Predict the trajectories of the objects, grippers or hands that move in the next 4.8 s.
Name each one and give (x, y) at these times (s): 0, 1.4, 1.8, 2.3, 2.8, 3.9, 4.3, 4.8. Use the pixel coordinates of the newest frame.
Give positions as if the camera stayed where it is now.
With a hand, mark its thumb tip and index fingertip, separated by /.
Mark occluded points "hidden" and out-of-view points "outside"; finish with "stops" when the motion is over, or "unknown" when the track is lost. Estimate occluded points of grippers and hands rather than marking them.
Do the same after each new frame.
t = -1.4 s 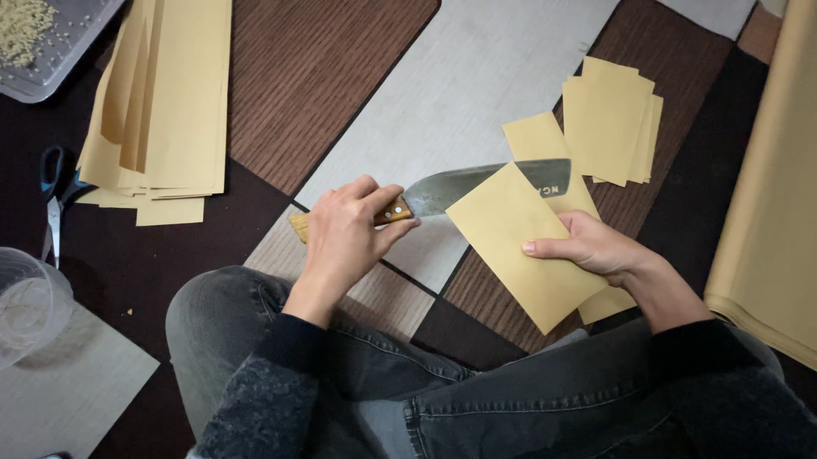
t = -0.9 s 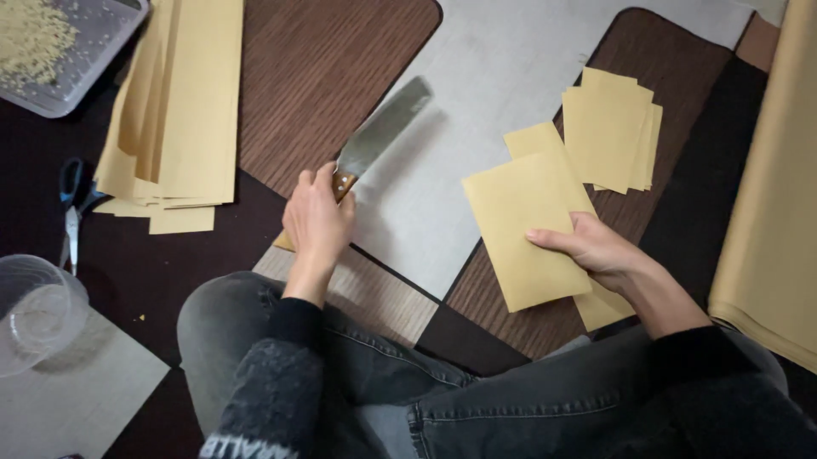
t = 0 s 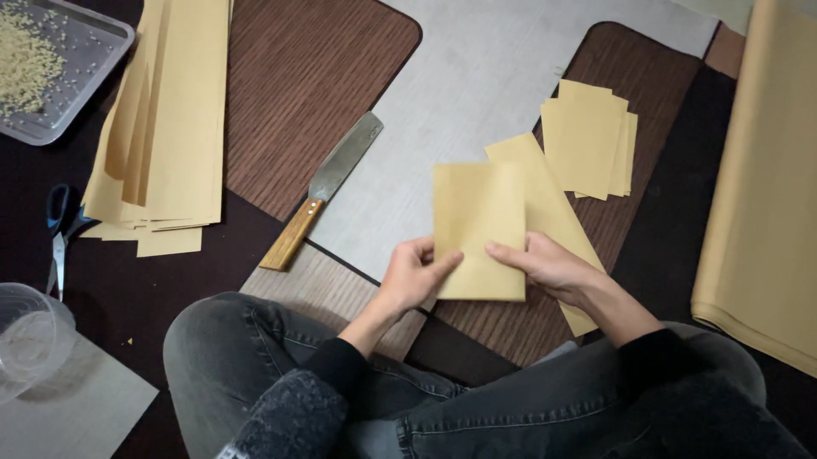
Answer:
folded yellow paper piece: (479, 232) (584, 129) stops
yellow paper strip: (546, 221) (546, 221) (554, 236) (547, 243) (496, 173) (371, 188) (424, 214) (444, 213)
left hand: (464, 256)/(458, 254) (440, 244)/(432, 233) (446, 253)/(434, 242) (442, 256)/(433, 244) (453, 227)/(428, 202) (321, 182)/(316, 185) (384, 202)/(377, 165) (453, 267)/(463, 232)
right hand: (493, 249)/(490, 253) (555, 233)/(576, 217) (529, 242)/(574, 213) (527, 246)/(569, 217) (486, 213)/(472, 200) (481, 222)/(478, 222) (485, 231)/(487, 233) (487, 235)/(487, 235)

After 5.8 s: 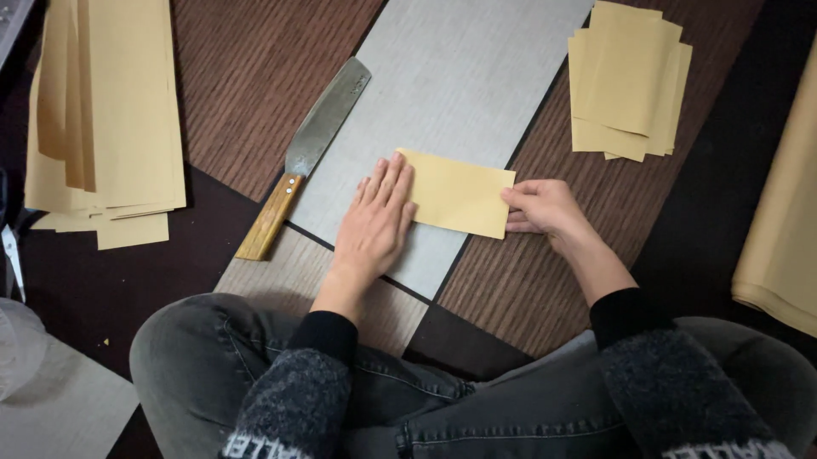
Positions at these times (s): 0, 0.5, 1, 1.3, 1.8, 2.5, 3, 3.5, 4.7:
yellow paper strip: (451, 195) (452, 194) (453, 193) (454, 193) (452, 196) (474, 205) (475, 208) (471, 204) (475, 200)
left hand: (413, 205)/(410, 164) (413, 206)/(410, 166) (413, 206)/(411, 166) (412, 205)/(409, 165) (415, 208)/(409, 168) (439, 223)/(427, 186) (436, 234)/(430, 193) (428, 264)/(423, 224) (432, 262)/(422, 226)
right hand: (505, 191)/(507, 197) (507, 190)/(508, 195) (508, 189)/(509, 195) (508, 188)/(508, 195) (508, 189)/(510, 194) (440, 203)/(430, 188) (441, 202)/(431, 185) (442, 200)/(432, 180) (437, 180)/(428, 157)

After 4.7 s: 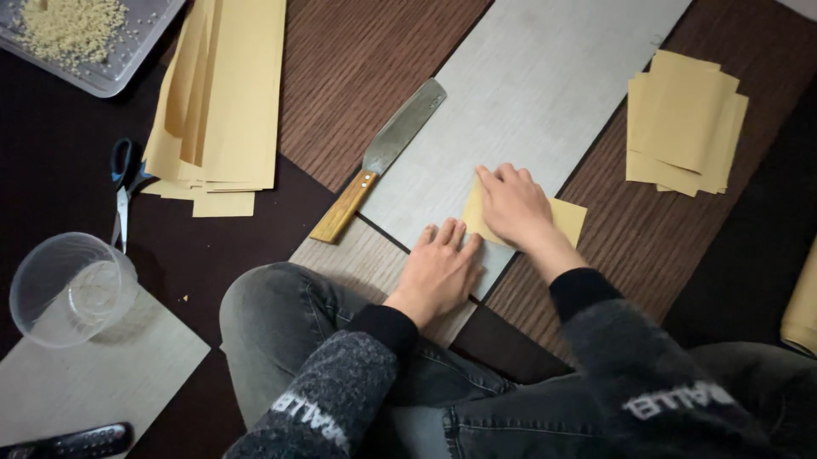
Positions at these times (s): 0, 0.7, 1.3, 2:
yellow paper strip: (526, 217) (527, 234) (529, 267) (525, 250)
left hand: (479, 270)/(473, 235) (462, 249)/(467, 216) (478, 216)/(475, 221) (464, 210)/(464, 225)
right hand: (490, 195)/(482, 172) (518, 221)/(530, 212) (533, 268)/(540, 267) (533, 267)/(532, 267)

